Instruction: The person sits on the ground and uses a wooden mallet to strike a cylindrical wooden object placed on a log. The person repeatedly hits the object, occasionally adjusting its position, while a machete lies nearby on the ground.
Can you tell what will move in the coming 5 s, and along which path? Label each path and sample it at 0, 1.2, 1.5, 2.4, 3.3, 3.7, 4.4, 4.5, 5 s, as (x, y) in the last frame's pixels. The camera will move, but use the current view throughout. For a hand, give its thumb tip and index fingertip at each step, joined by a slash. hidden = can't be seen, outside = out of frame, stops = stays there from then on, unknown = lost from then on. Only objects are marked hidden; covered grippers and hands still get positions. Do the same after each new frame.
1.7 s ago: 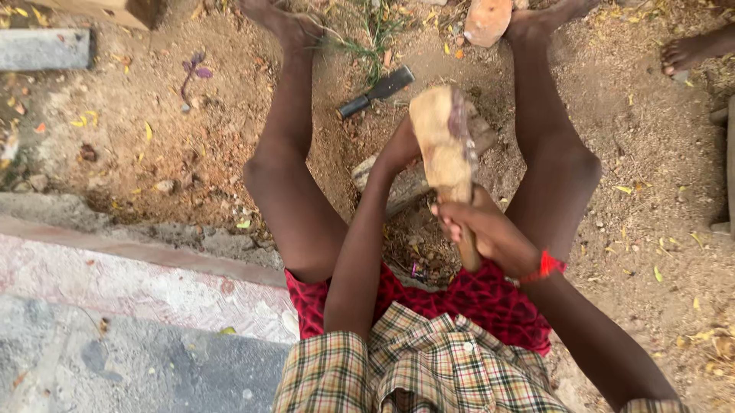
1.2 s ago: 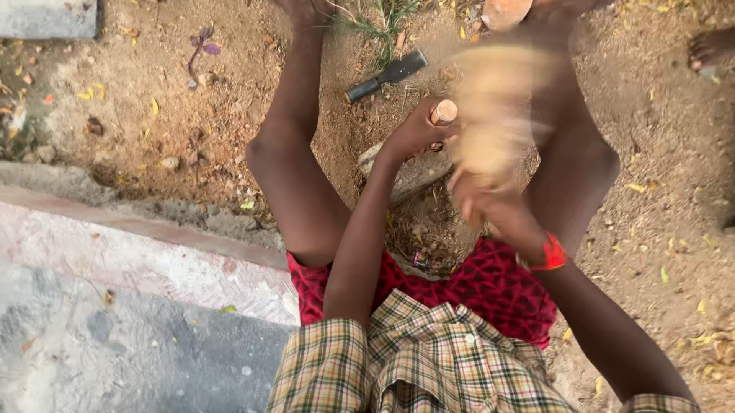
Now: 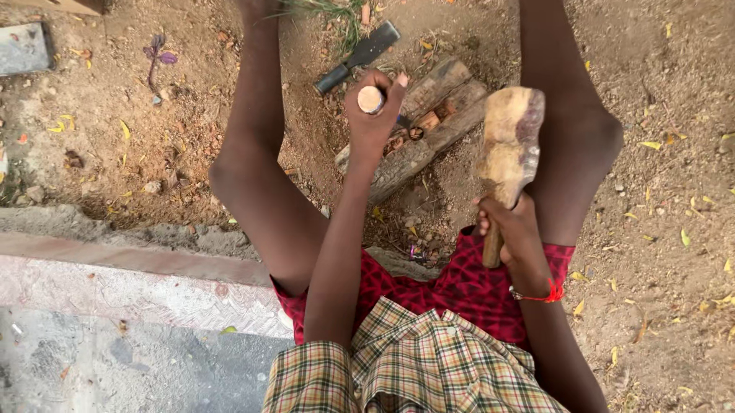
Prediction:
wooden mallet: (509, 158) (631, 133) (545, 138) (493, 179) (495, 163) (667, 134) (499, 124) (541, 104) (515, 112)
chisel with round wooden handle: (374, 103) (491, 104) (455, 74) (420, 95) (441, 107) (447, 110) (469, 81) stops
left hand: (401, 84)/(388, 98) (507, 119)/(505, 93) (479, 86)/(468, 59) (449, 98)/(448, 88) (470, 117)/(472, 97) (473, 111)/(471, 100) (485, 96)/(486, 80) (482, 96)/(488, 75) (486, 94)/(485, 71)
right hand: (480, 200)/(492, 186) (543, 192)/(557, 183) (516, 200)/(524, 192) (477, 224)/(491, 210) (475, 220)/(480, 212) (565, 184)/(624, 156) (506, 160)/(508, 147) (519, 176)/(512, 154) (510, 156)/(510, 141)

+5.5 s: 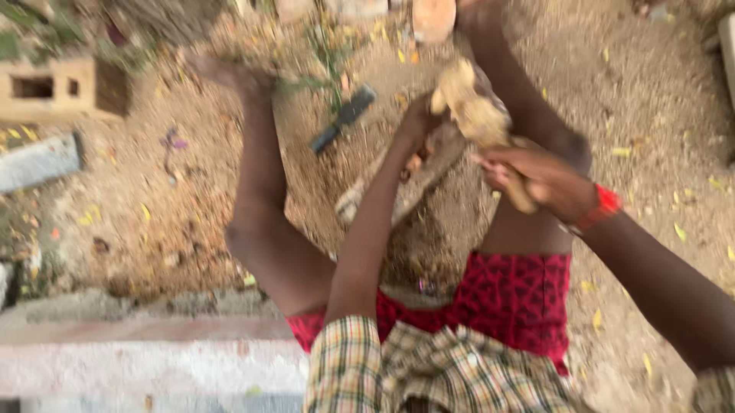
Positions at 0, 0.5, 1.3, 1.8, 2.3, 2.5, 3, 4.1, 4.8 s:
wooden mallet: (480, 120) (470, 128) (443, 207) (445, 204) (443, 202) (440, 204) (508, 146) (443, 181) (550, 88)
chisel with round wooden handle: (438, 106) (433, 110) (344, 156) (373, 146) (382, 149) (396, 149) (432, 146) hidden (425, 152)
left hand: (447, 106)/(447, 90) (445, 124)/(444, 102) (353, 138)/(346, 132) (399, 141)/(395, 139) (409, 145)/(406, 142) (420, 146)/(419, 144) (456, 152)/(448, 131) (443, 152)/(435, 125) (444, 155)/(438, 130)
right hand: (484, 152)/(483, 154) (484, 162)/(481, 164) (439, 242)/(442, 238) (440, 235)/(451, 228) (440, 233)/(446, 227) (438, 234)/(440, 227) (507, 196)/(503, 188) (450, 228)/(453, 221) (527, 199)/(527, 191)

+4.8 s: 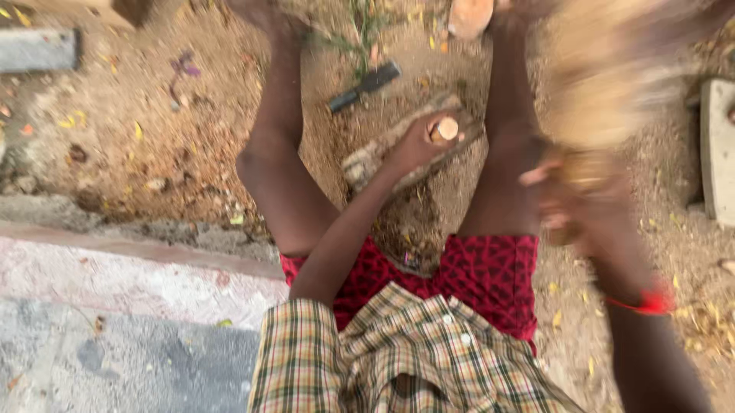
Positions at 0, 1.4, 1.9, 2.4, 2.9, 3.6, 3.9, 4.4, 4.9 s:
wooden mallet: (597, 86) (525, 158) (511, 153) (512, 152) (509, 155) (537, 107) (537, 92) (530, 100) (509, 109)
chisel with round wooden handle: (443, 133) (334, 118) (389, 106) (435, 78) (442, 92) (447, 83) (453, 85) (452, 88) (447, 90)
left hand: (462, 140)/(460, 116) (341, 102)/(330, 111) (416, 104)/(407, 107) (461, 82)/(451, 83) (464, 94)/(458, 94) (467, 93)/(463, 86) (470, 98)/(465, 97) (468, 100)/(468, 87) (465, 101)/(465, 79)
right hand: (545, 187)/(546, 179) (479, 201)/(491, 195) (472, 194)/(482, 187) (473, 193)/(480, 188) (470, 195)/(481, 190) (494, 151)/(504, 141) (507, 140)/(515, 139) (508, 148)/(518, 141) (509, 156)/(508, 149)

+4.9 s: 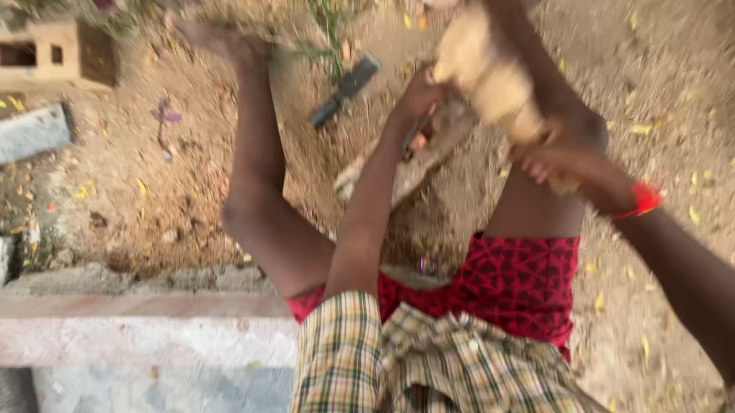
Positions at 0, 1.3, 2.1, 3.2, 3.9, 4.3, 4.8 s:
wooden mallet: (501, 89) (520, 15) (471, 151) (472, 147) stops
chisel with round wooden handle: (436, 76) (442, 69) (288, 156) (301, 151) (374, 124) (373, 123) (382, 125)
left hand: (459, 81)/(453, 56) (459, 82)/(457, 74) (310, 131)/(299, 134) (297, 120)/(298, 134) (388, 116)/(372, 101) (381, 115)/(372, 112) (401, 117)/(387, 111)
right hand: (516, 141)/(514, 132) (517, 104)/(512, 102) (456, 193)/(462, 191) (458, 187)/(470, 187) stops

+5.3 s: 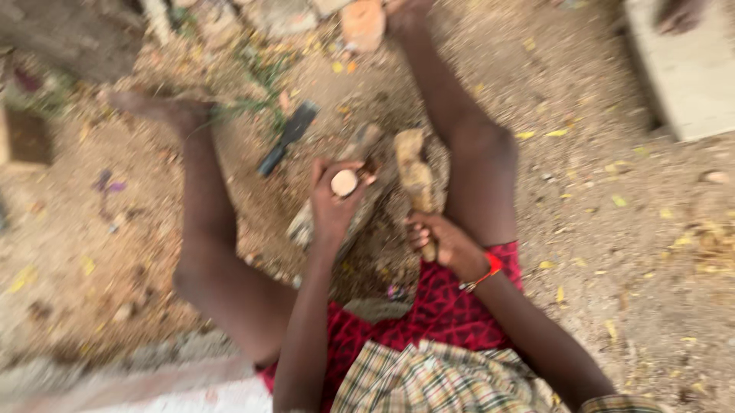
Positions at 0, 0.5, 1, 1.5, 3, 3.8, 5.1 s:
wooden mallet: (417, 184) (418, 179) (418, 182) (409, 187) (530, 115) (469, 70) (491, 79)
chisel with round wooden handle: (346, 184) (346, 163) (383, 142) (377, 135) (382, 93) (390, 80) (396, 89)
left hand: (370, 180)/(359, 164) (374, 156)/(364, 153) (405, 141)/(400, 129) (391, 139)/(388, 119) (400, 97)/(391, 82) (406, 86)/(390, 70) (407, 98)/(398, 71)
right hand: (408, 221)/(418, 222) (410, 216)/(421, 217) (409, 219)/(421, 222) (405, 222)/(410, 223) (483, 163)/(481, 155) (459, 112)/(465, 93) (468, 101)/(470, 96)

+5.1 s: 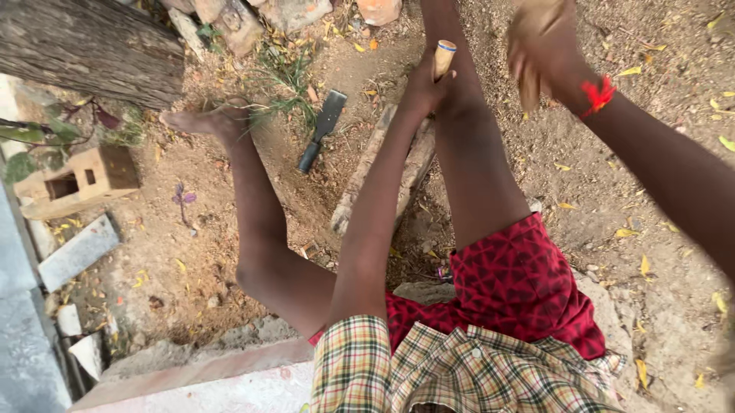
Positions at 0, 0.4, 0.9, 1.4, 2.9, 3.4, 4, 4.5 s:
wooden mallet: (535, 29) (583, 34) (542, 45) (535, 30) (493, 63) (712, 165) (469, 94) (489, 106)
chisel with round wooden handle: (441, 65) (446, 71) (448, 73) (444, 72) (424, 79) (418, 90) (432, 97) (442, 103)
left hand: (454, 72)/(440, 45) (456, 79)/(446, 56) (456, 81)/(449, 54) (453, 88)/(451, 59) (432, 97)/(427, 72) (435, 98)/(425, 93) (450, 110)/(444, 107) (457, 115)/(450, 99)
right hand: (510, 60)/(514, 54) outside/(557, 24) (531, 43)/(528, 48) (523, 56)/(528, 59) (503, 106)/(501, 89) (675, 128)/(684, 117) (497, 123)/(498, 117) (559, 101)/(549, 108)

